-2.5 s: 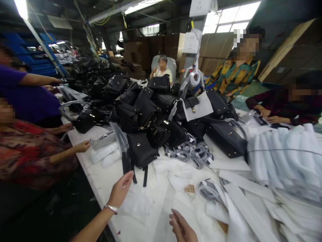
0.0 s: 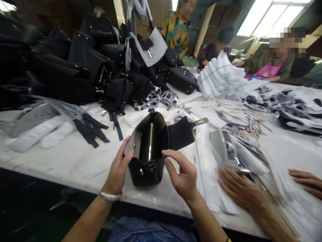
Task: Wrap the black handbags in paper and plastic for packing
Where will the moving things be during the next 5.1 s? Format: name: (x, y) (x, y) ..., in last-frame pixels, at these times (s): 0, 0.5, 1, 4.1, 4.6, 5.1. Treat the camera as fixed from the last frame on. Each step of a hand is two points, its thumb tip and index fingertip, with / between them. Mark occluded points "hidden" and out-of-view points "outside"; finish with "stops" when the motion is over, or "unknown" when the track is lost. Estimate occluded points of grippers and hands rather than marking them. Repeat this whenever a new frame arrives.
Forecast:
black handbag with gold clasp: (149, 149) (144, 162) (103, 126) (101, 113) stops
black handbag with wrapped handle: outside outside outside (19, 93) (107, 140) (154, 165)
left hand: (132, 151)/(128, 138) (128, 160)/(131, 144) (92, 157)/(93, 129) unknown
right hand: (171, 163)/(167, 155) (156, 165)/(163, 149) (118, 152)/(120, 134) (74, 117)/(64, 127) unknown

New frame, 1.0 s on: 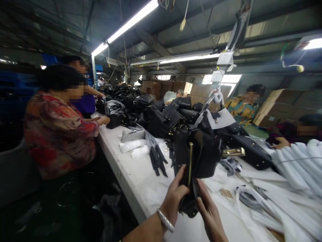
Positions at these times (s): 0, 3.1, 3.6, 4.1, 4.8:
black handbag with gold clasp: (194, 168) (171, 151) stops
black handbag with wrapped handle: (116, 120) (155, 130) (176, 177) outside (206, 211)
left hand: (188, 188)/(186, 167) (163, 71)/(163, 76) unknown
right hand: (196, 196)/(196, 179) (170, 151)/(158, 153) unknown

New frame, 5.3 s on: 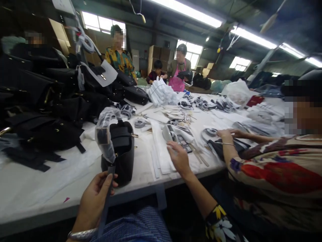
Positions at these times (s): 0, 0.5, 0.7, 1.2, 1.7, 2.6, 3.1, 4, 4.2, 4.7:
black handbag with wrapped handle: (119, 153) (118, 153) (119, 152) (118, 152) (112, 155) (111, 154) (113, 155) (111, 154) (111, 159) (89, 163)
left hand: (113, 175)/(112, 174) (116, 179)/(114, 176) (116, 180)/(113, 177) (116, 179)/(113, 176) (112, 182)/(113, 175) (108, 180)/(115, 187) (111, 180)/(116, 191) (109, 186)/(117, 187) (109, 185)/(118, 188) unknown
right hand: (167, 147)/(165, 144) (175, 136)/(175, 139) (178, 135)/(177, 137) (178, 149)/(181, 153) (110, 182)/(109, 160) (114, 177)/(115, 180) (113, 179)/(109, 182) (104, 175)/(101, 184) (118, 156)/(120, 161) (83, 94)/(100, 100)

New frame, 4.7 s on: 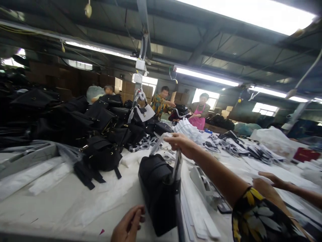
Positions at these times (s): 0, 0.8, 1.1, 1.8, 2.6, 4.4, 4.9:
black handbag with wrapped handle: (159, 194) (153, 205) (151, 206) (147, 202) (153, 211) (158, 184) (170, 138)
right hand: (163, 139)/(167, 142) (168, 155)/(164, 142) (175, 198)/(171, 201) (171, 219)/(170, 206) (175, 213)/(173, 198) (169, 168)/(166, 168) (172, 110)/(174, 113)

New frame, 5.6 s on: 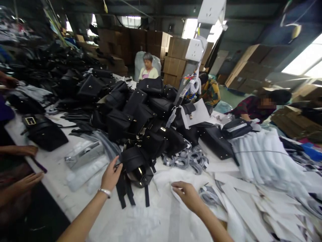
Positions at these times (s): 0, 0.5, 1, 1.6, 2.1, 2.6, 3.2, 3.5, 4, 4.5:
black handbag with gold clasp: (137, 166) (138, 165) (151, 212) outside outside outside outside outside outside outside
black strap in plastic sleeve: hidden hidden hidden (121, 158) (148, 192) (153, 220) (157, 227) (160, 239) outside outside
left hand: (123, 162)/(119, 157) (121, 155)/(122, 153) (108, 171)/(110, 173) (131, 157)/(132, 154) (147, 194)/(146, 195) (142, 222)/(144, 221) outside outside outside outside
right hand: (175, 186)/(171, 185) (148, 168)/(145, 167) (173, 210)/(168, 208) (185, 240)/(182, 227) (164, 196)/(162, 193) (193, 237)/(193, 240) outside outside outside outside

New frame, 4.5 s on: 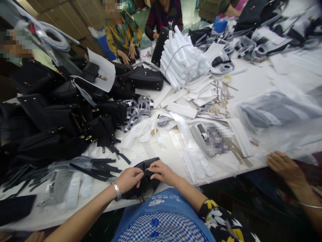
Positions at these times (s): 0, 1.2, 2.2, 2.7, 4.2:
black handbag with gold clasp: (143, 180) (138, 185) (136, 180) stops
black strap in plastic sleeve: (130, 176) (121, 180) (118, 185) stops
left hand: (145, 173)/(139, 182) (149, 175)/(143, 182) (148, 178)/(143, 184) (148, 181)/(147, 174) (147, 183)/(148, 174)

